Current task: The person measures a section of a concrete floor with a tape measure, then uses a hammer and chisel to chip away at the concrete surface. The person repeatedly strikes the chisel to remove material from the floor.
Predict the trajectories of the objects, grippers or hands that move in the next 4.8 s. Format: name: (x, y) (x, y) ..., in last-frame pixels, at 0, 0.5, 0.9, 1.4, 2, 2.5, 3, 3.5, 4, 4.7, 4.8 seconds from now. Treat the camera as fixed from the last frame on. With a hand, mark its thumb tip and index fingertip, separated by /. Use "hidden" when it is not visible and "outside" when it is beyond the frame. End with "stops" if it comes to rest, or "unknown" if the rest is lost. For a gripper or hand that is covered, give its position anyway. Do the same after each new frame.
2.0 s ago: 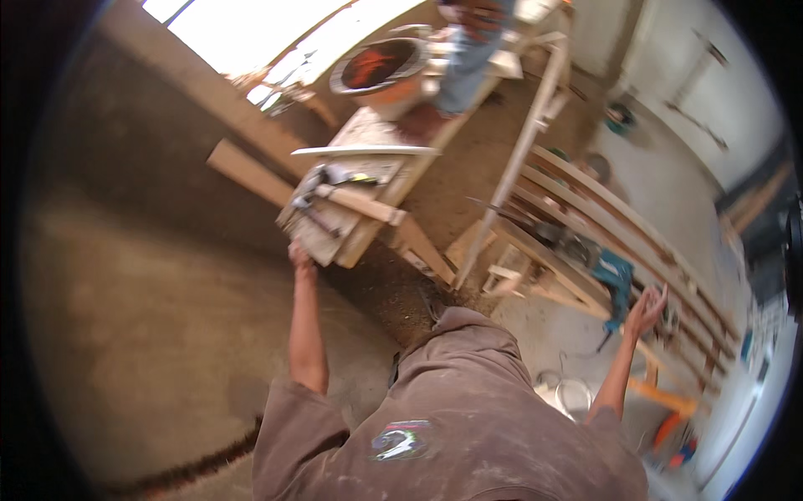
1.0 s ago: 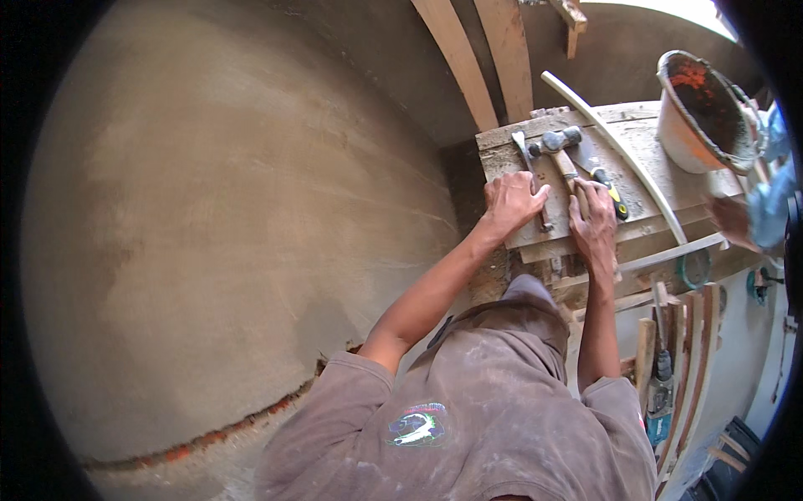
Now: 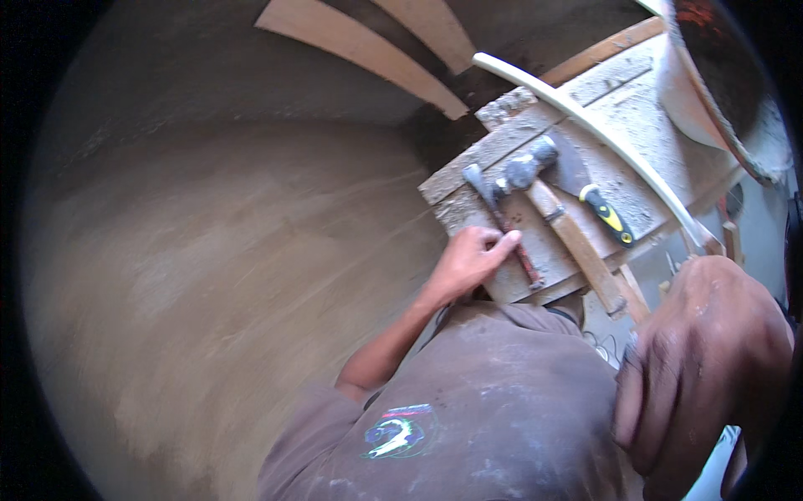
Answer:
silver tape measure: (686, 416) (686, 416) (686, 416) (686, 416) (687, 410) (706, 488) (557, 409) (453, 364) (419, 351) (362, 309) (357, 303)
left hand: (517, 236)/(505, 254) (475, 206)/(477, 219) (515, 216)/(519, 217) (488, 243)/(496, 242) (416, 163)/(429, 161) (540, 317)/(562, 290) (529, 375)/(533, 355) (429, 325)/(420, 319) (189, 173)/(185, 171) (243, 155)/(236, 140) (241, 153)/(235, 139)
right hand: (699, 422)/(655, 444) (723, 286)/(718, 280) (690, 352)/(692, 352) (684, 393)/(689, 398) (686, 393)/(693, 400) (715, 450)/(727, 427) (565, 396)/(537, 355) (460, 343)/(453, 301) (404, 332)/(402, 333) (349, 288)/(352, 293) (344, 281)/(347, 288)

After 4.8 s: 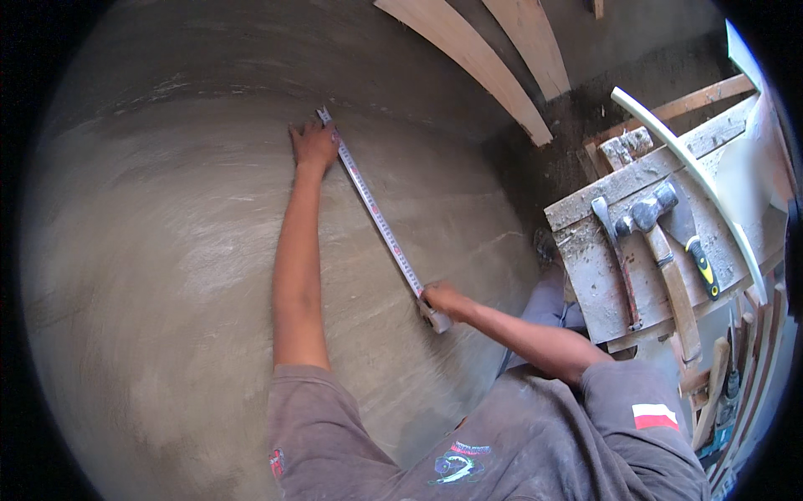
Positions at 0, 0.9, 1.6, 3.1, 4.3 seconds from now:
silver tape measure: (434, 317) (424, 298) (422, 300) (459, 353) (461, 363)
left hand: (334, 138)/(329, 122) (326, 170)/(323, 162) (401, 305)/(419, 292) (444, 338)/(456, 333) (440, 347)/(453, 345)
right hand: (425, 292)/(425, 300) (415, 277)/(422, 280) (408, 276)/(413, 280) (419, 271)/(422, 269) (406, 273)/(412, 273)

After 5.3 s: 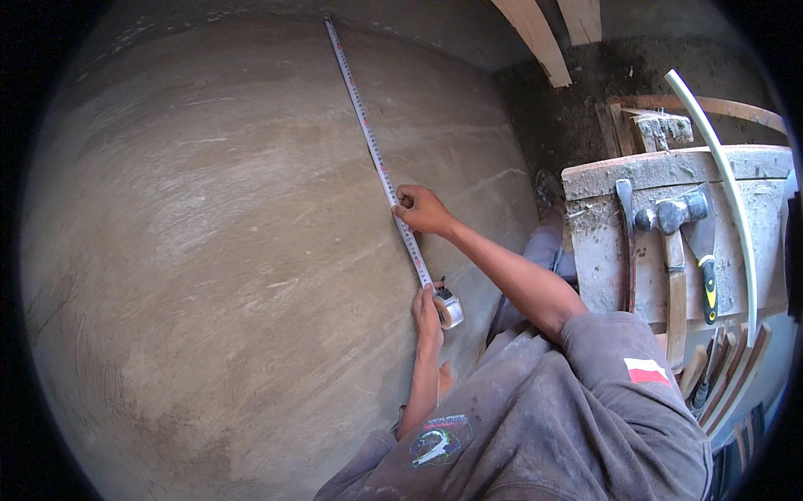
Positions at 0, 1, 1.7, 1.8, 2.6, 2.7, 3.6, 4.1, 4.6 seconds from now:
silver tape measure: (448, 308) (442, 311) (441, 311) (441, 311) (465, 318) (470, 323) (475, 324) (478, 325) (482, 314)
left hand: (428, 287)/(442, 287) (424, 288)/(438, 288) (424, 288)/(438, 288) (424, 289)/(438, 289) (449, 300)/(459, 299) (457, 303)/(466, 303) (475, 302)/(480, 307) (477, 306)/(484, 310) (481, 298)/(486, 307)
right hand: (398, 210)/(405, 208) (394, 203)/(400, 199) (392, 192)/(394, 185) (392, 193)/(393, 184) (408, 193)/(383, 176) (411, 202)/(385, 187) (384, 143)/(369, 135) (384, 114)/(374, 106) (417, 202)/(415, 197)

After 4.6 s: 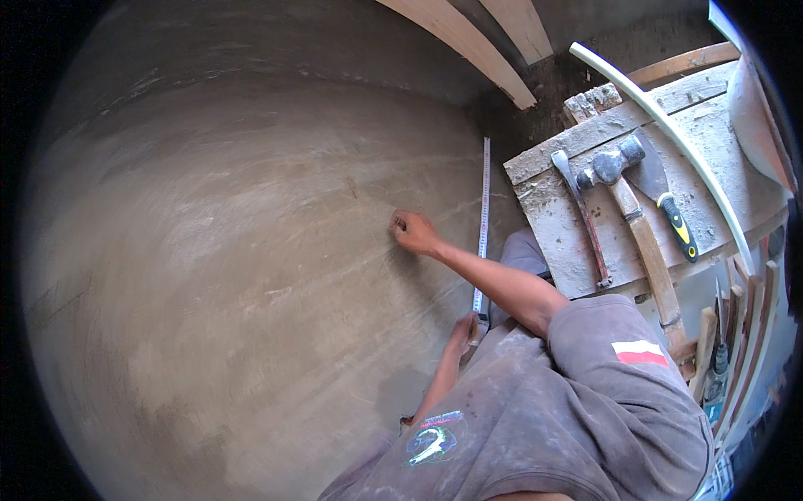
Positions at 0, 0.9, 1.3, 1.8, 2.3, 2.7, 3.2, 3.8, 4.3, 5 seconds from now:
silver tape measure: (478, 329) (571, 374) (644, 406) (749, 405) (739, 348) (741, 345) (742, 347) (741, 369) stops
left hand: (474, 313)/(481, 321) (469, 339)/(475, 322) (650, 409)/(667, 362) (654, 377)/(661, 352) (564, 323)/(581, 301) (538, 323)/(553, 298) (574, 324)/(586, 303) (575, 317)/(587, 302) (567, 321)/(579, 305) (603, 203)/(572, 194)
right hand: (398, 225)/(396, 222) (447, 362)/(437, 323) (620, 433)/(664, 385) (748, 404)/(757, 396) (735, 340)/(752, 349) (735, 338)/(754, 345) (738, 339)/(754, 347) (736, 353)/(746, 354) (626, 347)/(624, 349) (645, 253)/(658, 228)

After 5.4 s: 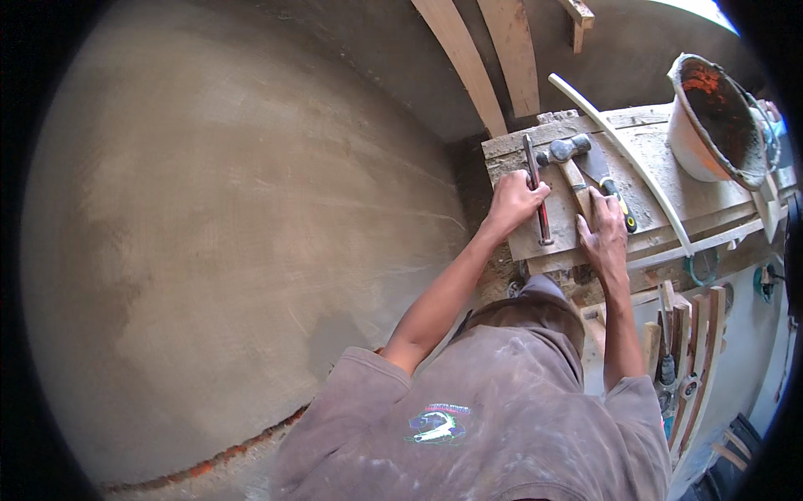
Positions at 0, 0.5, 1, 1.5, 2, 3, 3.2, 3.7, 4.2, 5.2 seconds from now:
ball-peen hammer with wooden handle: (580, 188) (578, 200) (584, 193) (498, 149) (491, 148) (505, 133) (431, 163) (474, 134) (491, 129) (459, 132)
red metal chisel: (536, 189) (445, 173) (404, 166) (381, 146) (381, 137) (376, 136) (373, 135) stops
left hand: (543, 187)/(528, 195) (434, 170)/(439, 176) (397, 162)/(399, 168) (377, 138)/(380, 144) (375, 130)/(379, 136) (368, 131)/(372, 136) (368, 128)/(373, 132) stops
right hand: (586, 218)/(595, 189) (588, 223)/(595, 188) (591, 209)/(594, 175) (498, 137)/(489, 142) (483, 131)/(480, 142) (472, 121)/(472, 122) (425, 151)/(430, 158) (464, 117)/(464, 128) (470, 109)/(468, 117) (450, 116)/(449, 126)

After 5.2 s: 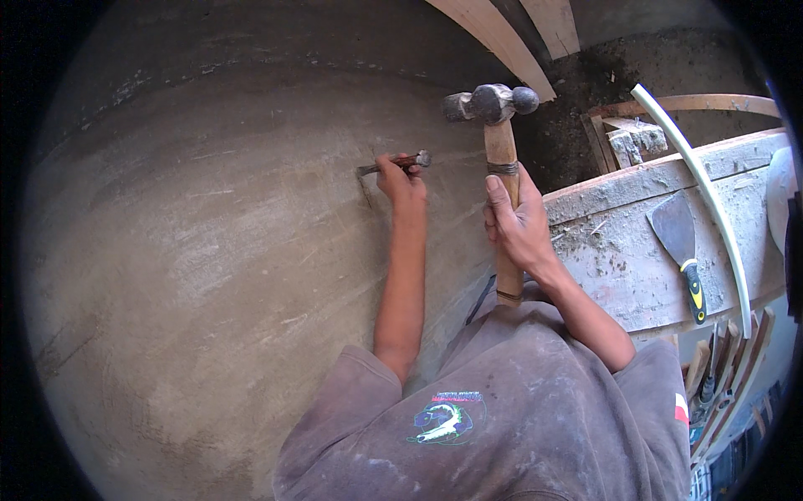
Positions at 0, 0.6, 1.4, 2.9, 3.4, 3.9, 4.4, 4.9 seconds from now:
ball-peen hammer with wooden handle: (503, 175) (463, 196) (521, 176) (581, 261) (547, 260) (537, 262) (525, 265) (533, 249)
red metal chisel: (393, 164) (384, 160) (415, 163) (413, 209) (418, 206) (429, 212) (431, 224) (422, 196)
left hand: (383, 154)/(391, 156) (374, 148)/(384, 149) (402, 155)/(411, 157) (408, 197)/(412, 200) (411, 192)/(413, 195) (412, 196)/(419, 198) (412, 203)/(419, 208) (399, 190)/(408, 188)
right hand: (489, 181)/(489, 184) (458, 191)/(463, 185) (509, 181)/(507, 182) (571, 268)/(559, 265) (537, 269)/(531, 266) (525, 272)/(521, 259) (515, 276)/(513, 271) (521, 259)/(521, 254)

